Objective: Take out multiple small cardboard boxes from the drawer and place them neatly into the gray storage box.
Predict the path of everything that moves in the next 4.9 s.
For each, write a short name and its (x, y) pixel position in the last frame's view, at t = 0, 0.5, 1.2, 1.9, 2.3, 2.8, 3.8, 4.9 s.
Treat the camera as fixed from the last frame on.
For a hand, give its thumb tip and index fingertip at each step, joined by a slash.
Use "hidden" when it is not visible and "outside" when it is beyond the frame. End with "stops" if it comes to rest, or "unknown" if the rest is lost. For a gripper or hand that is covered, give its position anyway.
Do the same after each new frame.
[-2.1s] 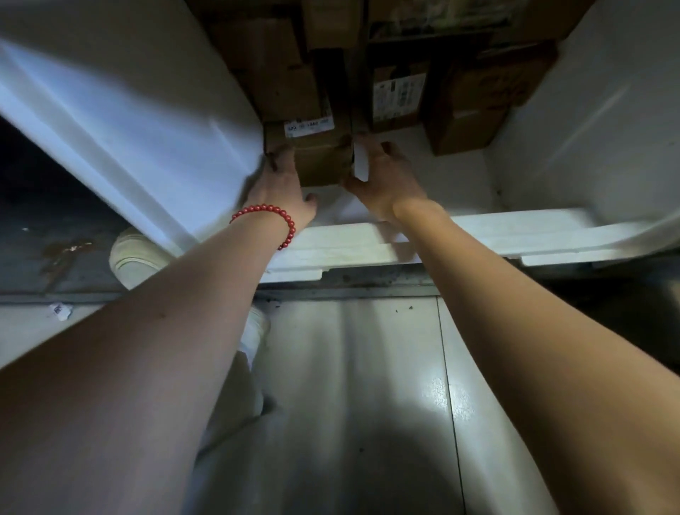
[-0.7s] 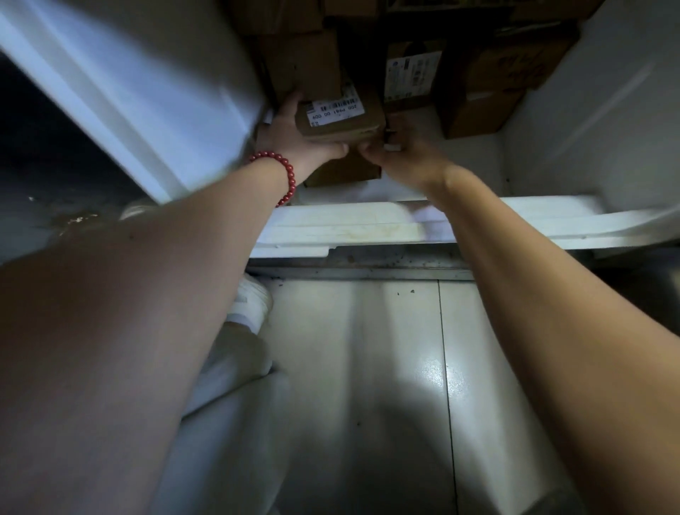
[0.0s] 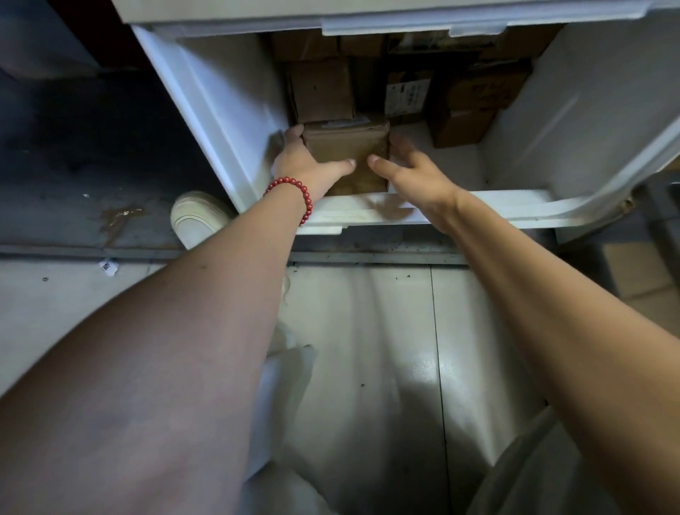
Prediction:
brown cardboard box with large white shipping label: (346, 155) (356, 158) (488, 370) hidden hidden hidden hidden hidden
left hand: (353, 157)/(301, 122) (358, 161)/(309, 114) (363, 232)/(331, 215) (288, 341)/(266, 314) (254, 331)/(268, 297) (280, 394)/(288, 312) (231, 326)/(277, 356) unknown
right hand: (371, 160)/(387, 136) (376, 162)/(393, 138) (474, 263)/(464, 211) (633, 292)/(590, 269) (569, 283)/(531, 281) (587, 275)/(498, 282) (654, 303)/(504, 261) unknown

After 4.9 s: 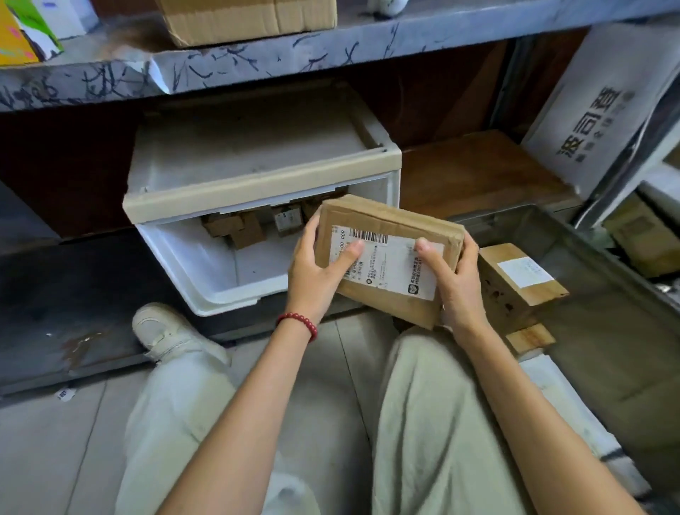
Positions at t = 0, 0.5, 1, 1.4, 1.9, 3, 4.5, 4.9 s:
brown cardboard box with large white shipping label: (387, 260) (585, 279) (627, 342) (607, 367) (595, 388) (595, 383) hidden hidden
left hand: (365, 241)/(327, 209) (545, 254)/(500, 218) (600, 334)/(566, 302) (569, 365)/(556, 340) (553, 388)/(564, 360) (476, 281)/(464, 263) (255, 284)/(243, 265) (257, 257)/(241, 233)
right hand: (414, 247)/(445, 223) (591, 301)/(591, 299) (615, 347)/(626, 364) (610, 380)/(626, 393) (591, 406)/(631, 421) (500, 275)/(522, 261) (294, 272)/(314, 250) (280, 246)/(297, 222)

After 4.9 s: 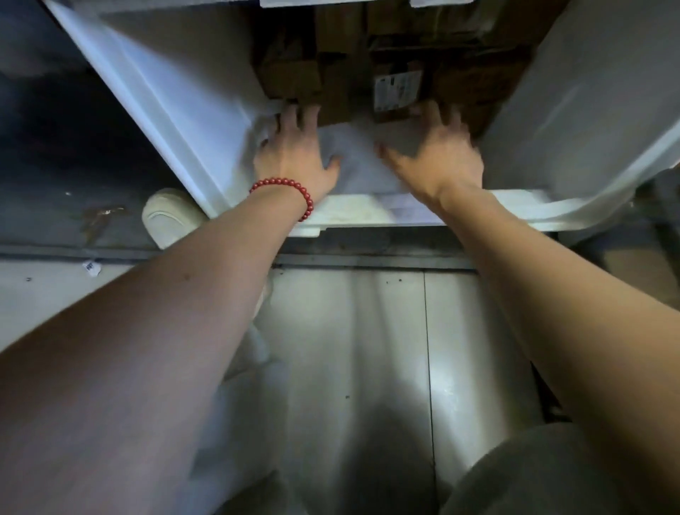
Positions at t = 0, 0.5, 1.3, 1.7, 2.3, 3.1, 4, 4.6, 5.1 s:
taped cardboard box with QR codes and script logo: (425, 25) (425, 25) (434, 38) (435, 40) (436, 44) (438, 72) (429, 89) (497, 163) hidden
left hand: (333, 152)/(312, 97) (347, 104)/(316, 47) (385, 84)/(361, 43) (399, 98)/(359, 41) (394, 87)/(362, 43) (406, 88)/(362, 70) (381, 61)/(330, 57) (452, 174)/(383, 99) (406, 381)/(305, 191)
right hand: (380, 139)/(422, 94) (421, 84)/(517, 43) (428, 78)/(482, 34) (429, 77)/(483, 33) (438, 87)/(480, 44) (443, 82)/(495, 66) (456, 84)/(478, 96) (509, 185)/(540, 166) (465, 350)/(480, 283)

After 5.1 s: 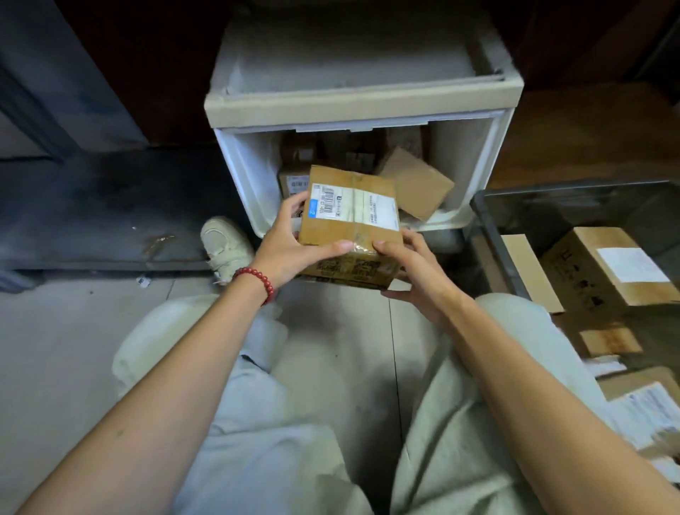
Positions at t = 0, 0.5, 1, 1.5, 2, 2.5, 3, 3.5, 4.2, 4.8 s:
taped cardboard box with QR codes and script logo: (351, 224) (368, 264) (356, 259) (343, 245) (334, 251) (326, 241) (376, 215) (637, 192) outside (641, 256)
left hand: (350, 242)/(315, 190) (346, 302)/(322, 226) (318, 232)/(298, 228) (294, 238)/(277, 217) (270, 245)/(266, 230) (250, 234)/(255, 230) (303, 208)/(311, 211) (569, 175)/(542, 151) (638, 264)/(622, 236) (623, 247)/(594, 214)
right hand: (374, 242)/(386, 230) (409, 237)/(442, 219) (420, 222)/(427, 218) (418, 218)/(408, 223) (395, 224)/(402, 224) (390, 229)/(383, 222) (426, 201)/(447, 179) outside outside (662, 283)/outside

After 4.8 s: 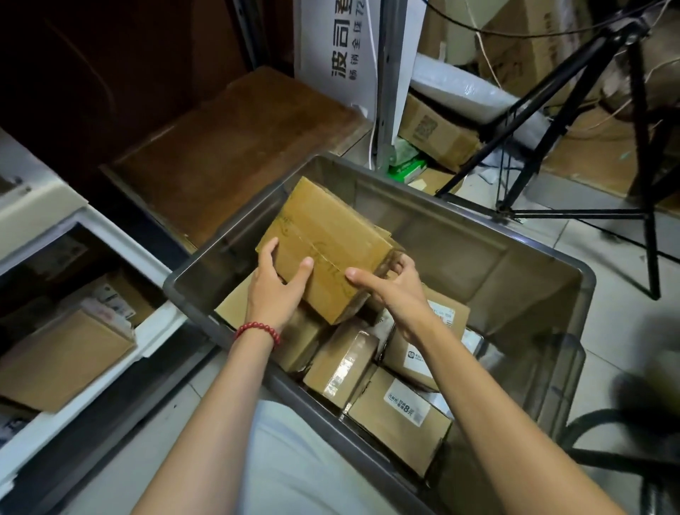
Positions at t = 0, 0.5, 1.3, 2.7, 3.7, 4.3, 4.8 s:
taped cardboard box with QR codes and script logo: (327, 250) (317, 250) (310, 263) (322, 271) stops
small cardboard box with red-printed tape and white label: (64, 356) (64, 356) (64, 356) (64, 356) (27, 399) outside (27, 453)
left hand: (309, 256)/(275, 234) (294, 263)/(275, 254) (308, 273)/(283, 252) outside outside outside outside
right hand: (345, 274)/(383, 249) (321, 301)/(368, 249) (318, 282)/(357, 248) outside/(64, 367) (46, 391)/(84, 365) (38, 424)/(67, 394) (58, 412)/(100, 361)

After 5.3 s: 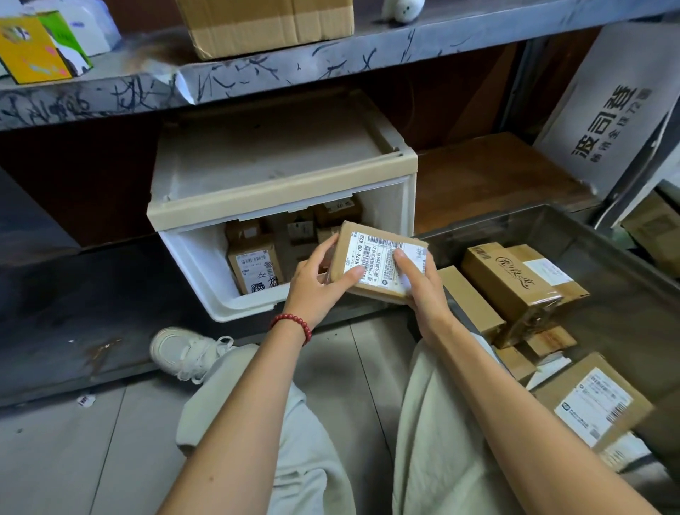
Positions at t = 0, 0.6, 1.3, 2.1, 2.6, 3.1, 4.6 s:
small cardboard box with red-printed tape and white label: (378, 262) (446, 251) (466, 252) (468, 249) (467, 249) (465, 250) (447, 259)
left hand: (366, 269)/(342, 233) (432, 258)/(408, 230) (471, 256)/(441, 213) (467, 264)/(431, 234) (465, 265)/(436, 232) (463, 265)/(435, 235) (437, 260)/(414, 232)
right hand: (392, 253)/(400, 244) (471, 238)/(508, 241) (497, 233)/(488, 249) (480, 239)/(492, 230) (469, 251)/(490, 227) (499, 282)/(502, 251) (441, 249)/(453, 228)

